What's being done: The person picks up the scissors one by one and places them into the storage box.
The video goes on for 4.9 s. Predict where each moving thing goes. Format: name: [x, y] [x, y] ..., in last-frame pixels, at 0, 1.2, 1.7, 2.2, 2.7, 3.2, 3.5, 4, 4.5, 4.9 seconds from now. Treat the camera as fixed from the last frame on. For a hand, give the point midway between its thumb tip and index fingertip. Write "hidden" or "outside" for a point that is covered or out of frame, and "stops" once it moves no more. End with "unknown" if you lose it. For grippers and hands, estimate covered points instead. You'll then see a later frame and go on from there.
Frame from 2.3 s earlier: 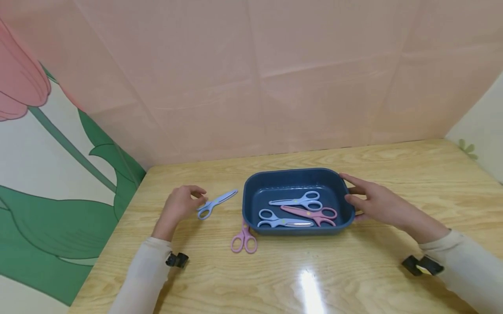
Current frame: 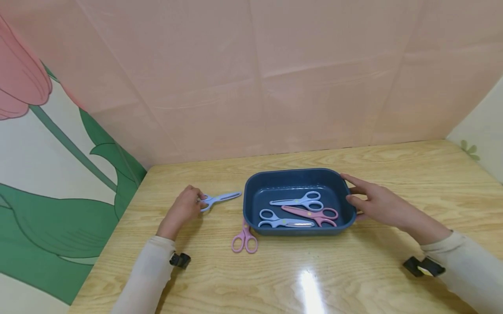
light blue scissors: [217, 200] [223, 201] [226, 201] [227, 201] [227, 200] [227, 200] [227, 199] [227, 199] [224, 199] [222, 197]
left hand: [214, 203] [221, 203] [225, 204] [225, 204] [225, 202] [226, 202] [227, 199] [227, 199] [223, 199] [221, 197]

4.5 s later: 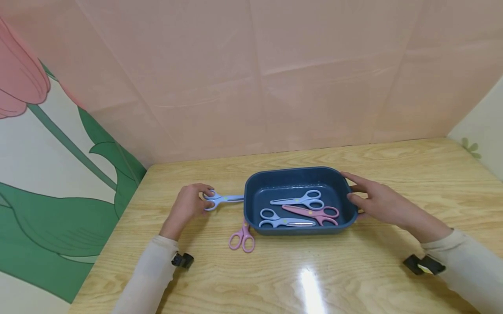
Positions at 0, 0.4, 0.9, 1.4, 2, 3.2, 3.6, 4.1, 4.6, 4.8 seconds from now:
light blue scissors: [224, 199] [222, 198] [218, 194] [213, 190] [213, 186] [236, 190] [241, 194] [248, 198] [252, 202] [254, 200]
left hand: [224, 199] [221, 197] [216, 195] [211, 191] [210, 189] [233, 192] [239, 197] [246, 202] [249, 200] [250, 199]

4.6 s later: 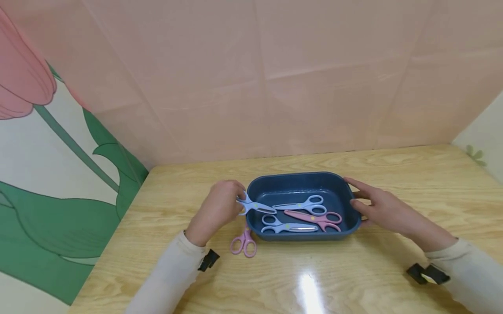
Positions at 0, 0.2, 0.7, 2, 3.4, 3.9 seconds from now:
light blue scissors: [255, 206] [256, 204] [262, 202] [277, 202] [288, 205] [294, 207]
left hand: [251, 204] [252, 202] [259, 200] [274, 199] [286, 205] [291, 207]

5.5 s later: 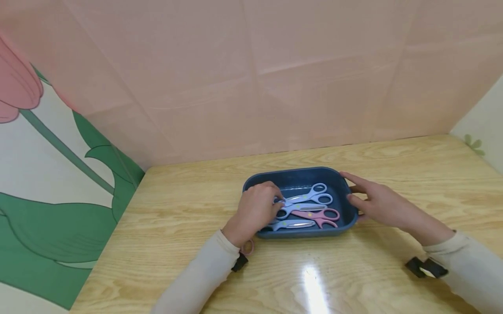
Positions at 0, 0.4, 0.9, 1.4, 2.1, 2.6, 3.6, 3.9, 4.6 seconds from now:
lilac-pink scissors: [248, 245] [248, 245] [248, 245] [242, 239] [233, 233] [223, 228] [220, 220] [221, 218] [223, 213]
left hand: [292, 203] [273, 197] [250, 221] [243, 241] [238, 243] [225, 236] [220, 223] [221, 218] [223, 214]

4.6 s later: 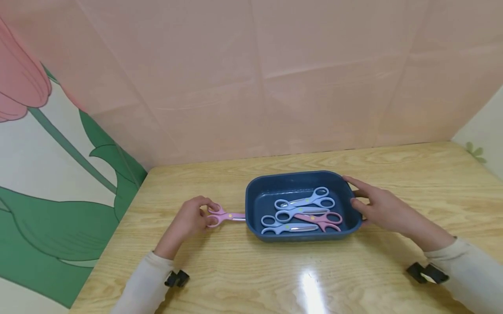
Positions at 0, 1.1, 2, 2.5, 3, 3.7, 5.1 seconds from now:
lilac-pink scissors: [228, 215] [225, 215] [225, 214] [222, 212] [219, 210] [214, 203] [224, 193]
left hand: [226, 217] [225, 216] [224, 216] [220, 213] [218, 210] [210, 204] [220, 196]

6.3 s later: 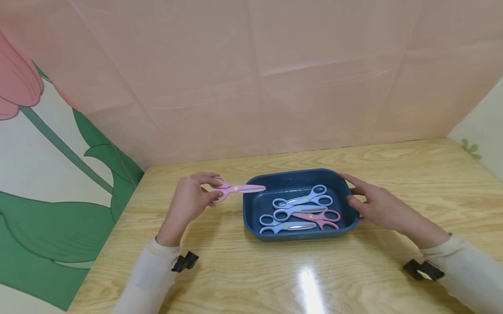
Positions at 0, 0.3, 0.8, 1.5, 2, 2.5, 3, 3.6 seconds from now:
lilac-pink scissors: [237, 188] [239, 191] [248, 188] [253, 192] [255, 192] [260, 194] [263, 194] [270, 194]
left hand: [232, 191] [235, 192] [244, 190] [250, 191] [254, 192] [258, 193] [262, 191] [268, 190]

